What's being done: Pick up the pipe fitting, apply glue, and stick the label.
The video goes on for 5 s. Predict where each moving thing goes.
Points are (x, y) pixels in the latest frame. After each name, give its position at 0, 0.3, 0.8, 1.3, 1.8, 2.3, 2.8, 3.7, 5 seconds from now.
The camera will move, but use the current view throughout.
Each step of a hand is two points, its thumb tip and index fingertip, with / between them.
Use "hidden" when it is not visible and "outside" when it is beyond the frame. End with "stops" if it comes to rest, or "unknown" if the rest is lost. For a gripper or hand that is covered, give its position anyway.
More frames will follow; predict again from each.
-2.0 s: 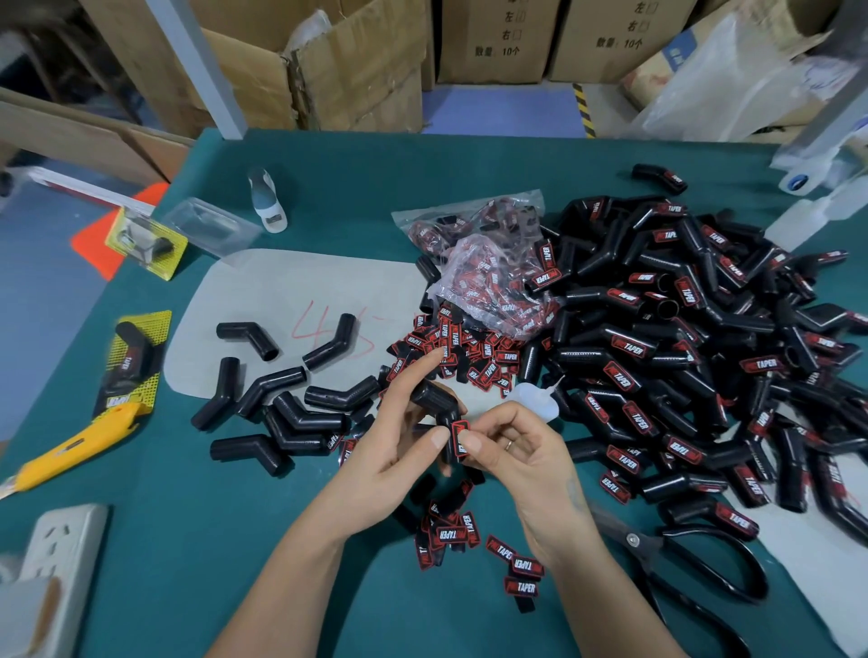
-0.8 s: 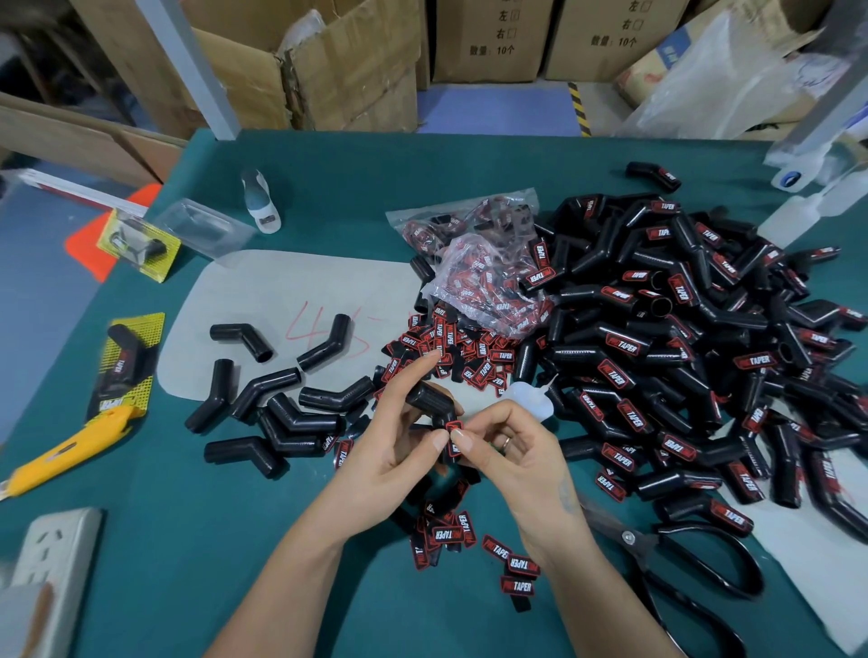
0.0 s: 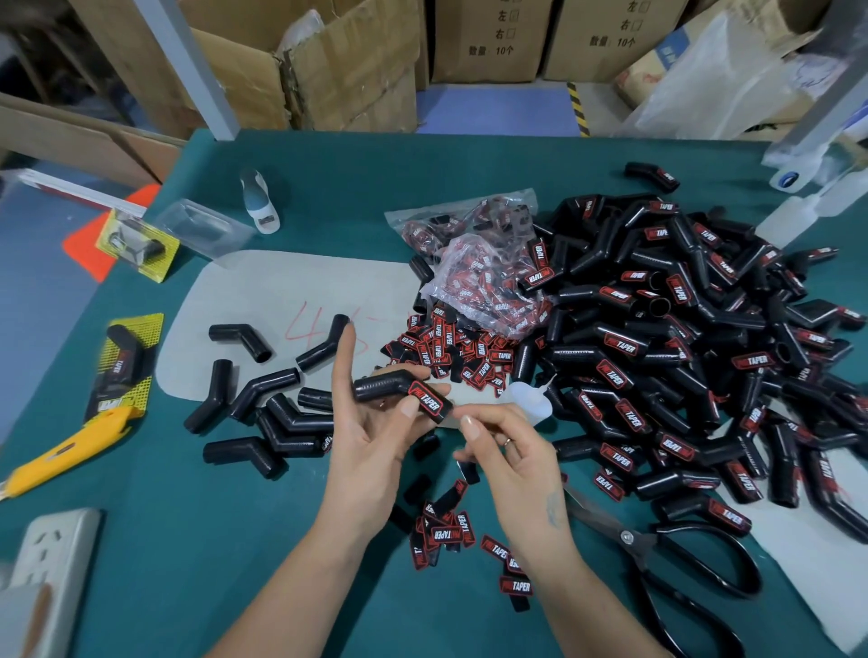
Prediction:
black elbow pipe fitting with red label: (403, 387) (419, 400) (424, 408) (424, 407) (430, 405) (426, 406) (439, 419) (438, 419) (429, 407)
left hand: (422, 395)/(359, 326) (433, 410)/(373, 342) (438, 414)/(386, 353) (437, 416)/(389, 356) (432, 418)/(409, 363) (435, 414)/(408, 366) (436, 428)/(418, 363) (441, 428)/(416, 358) (429, 416)/(403, 359)
right hand: (467, 421)/(455, 413) (453, 435)/(449, 419) (456, 432)/(456, 426) (456, 433)/(455, 429) (465, 428)/(463, 428) (458, 430)/(456, 429) (476, 426)/(472, 415) (477, 433)/(468, 437) (480, 428)/(493, 413)

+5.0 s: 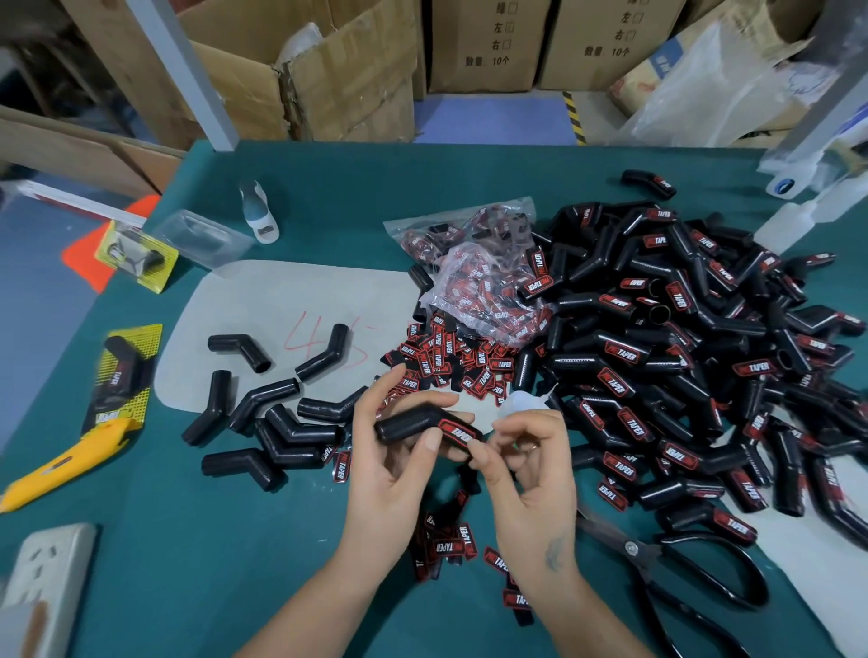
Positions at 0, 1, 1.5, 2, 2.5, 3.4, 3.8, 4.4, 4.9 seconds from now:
black elbow pipe fitting with red label: (429, 418) (431, 429) (441, 428) (442, 434) (441, 433) (432, 431) stops
left hand: (429, 427)/(402, 369) (444, 426)/(422, 385) (451, 435)/(449, 400) (451, 441)/(458, 408) (448, 441)/(455, 412) (446, 439)/(444, 414) (450, 438)/(449, 418) stops
right hand: (480, 439)/(494, 424) (464, 445)/(460, 440) (470, 444)/(471, 449) (464, 451)/(469, 455) (462, 445)/(465, 451) (463, 440)/(455, 441) (460, 445)/(455, 444) (463, 444)/(456, 442) (461, 435)/(456, 442)

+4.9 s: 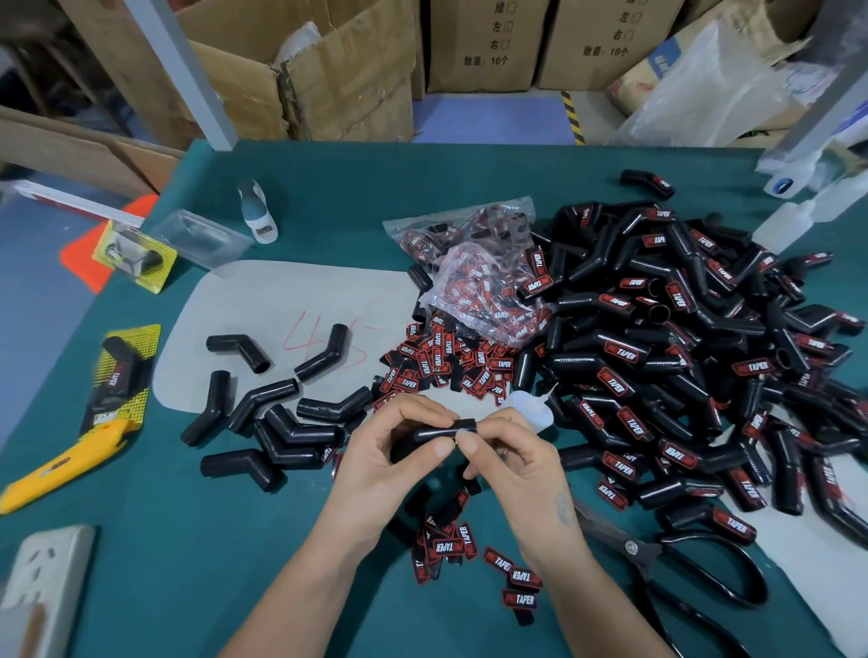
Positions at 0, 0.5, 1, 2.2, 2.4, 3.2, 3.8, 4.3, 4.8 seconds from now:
left hand: (449, 439)/(447, 424) (445, 431)/(453, 421) (449, 434)/(451, 422) (440, 436)/(447, 415) (440, 436)/(438, 412) (437, 438)/(445, 412) (431, 426)/(445, 403) (440, 426)/(459, 412) (448, 438)/(457, 411)
right hand: (461, 435)/(456, 442) (473, 425)/(454, 440) (471, 427)/(455, 454) (458, 448)/(454, 452) (458, 447)/(457, 452) (457, 447)/(459, 448) (470, 431)/(458, 452) (485, 421)/(490, 476) (487, 424)/(483, 482)

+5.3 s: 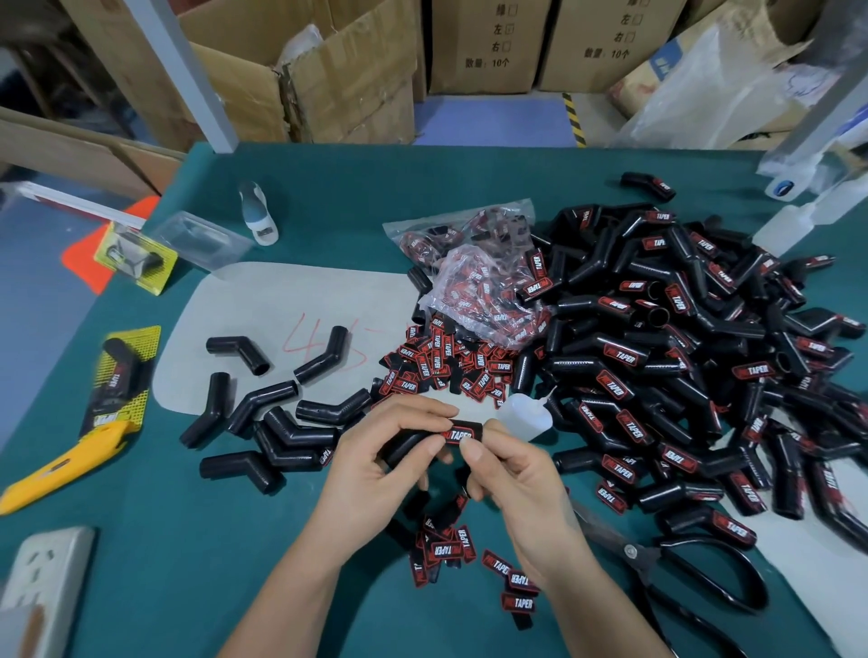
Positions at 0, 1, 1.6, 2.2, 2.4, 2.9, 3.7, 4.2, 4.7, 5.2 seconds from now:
black elbow pipe fitting with red label: (430, 436) (498, 431) (597, 302) stops
plain black elbow pipe fitting: (335, 412) (335, 412) (350, 404) (385, 406) (408, 414) (431, 419) (450, 424) (404, 387) stops
white glue squeeze bottle: (523, 417) (523, 417) (523, 417) (532, 408) (540, 424) (540, 416) (545, 404) (553, 430) (538, 442) (538, 444)
left hand: (433, 431)/(446, 419) (445, 462)/(433, 388) (348, 386)/(343, 378) (365, 388)/(384, 374) (390, 395)/(411, 369) (413, 406)/(414, 414) (433, 420)/(454, 399) (399, 399)/(399, 358) stops
right hand: (466, 440)/(449, 457) (536, 448)/(528, 440) (654, 359)/(671, 336) (526, 418)/(531, 396) (541, 422)/(533, 379) (539, 407)/(531, 382) (539, 401)/(544, 377) (523, 437)/(559, 406) (524, 443)/(541, 421) (521, 450)/(535, 430)

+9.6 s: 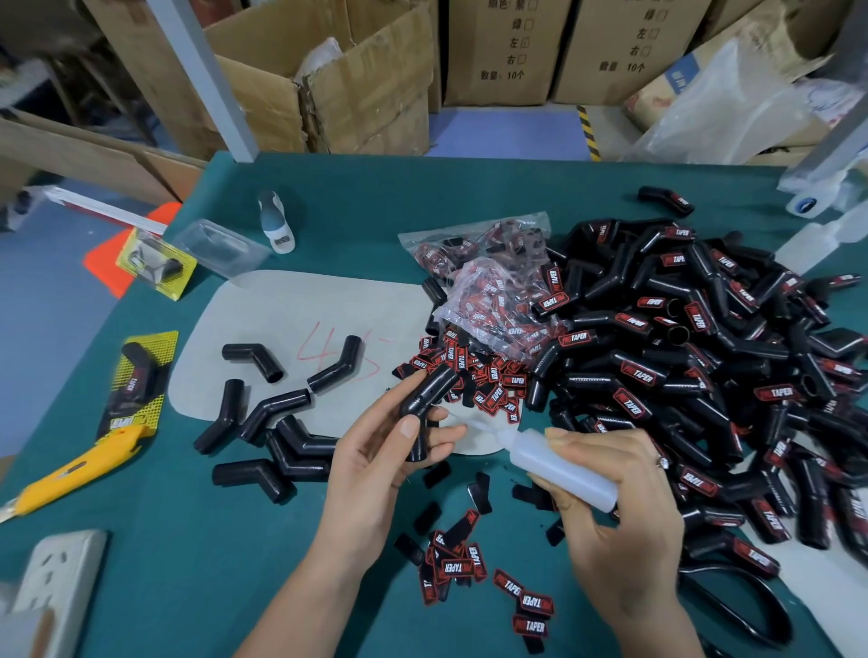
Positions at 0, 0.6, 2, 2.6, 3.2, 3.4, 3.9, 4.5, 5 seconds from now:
white glue squeeze bottle: (562, 469) (566, 468) (581, 461) (584, 462) (582, 463) (582, 462) (579, 466) (574, 467) (565, 472)
right hand: (542, 470)/(557, 450) (547, 464)/(563, 448) (563, 463)/(578, 441) (565, 462)/(581, 440) (562, 462)/(579, 442) (561, 462)/(578, 442) (559, 462)/(575, 444) (556, 470)/(569, 447) (549, 465)/(563, 449)

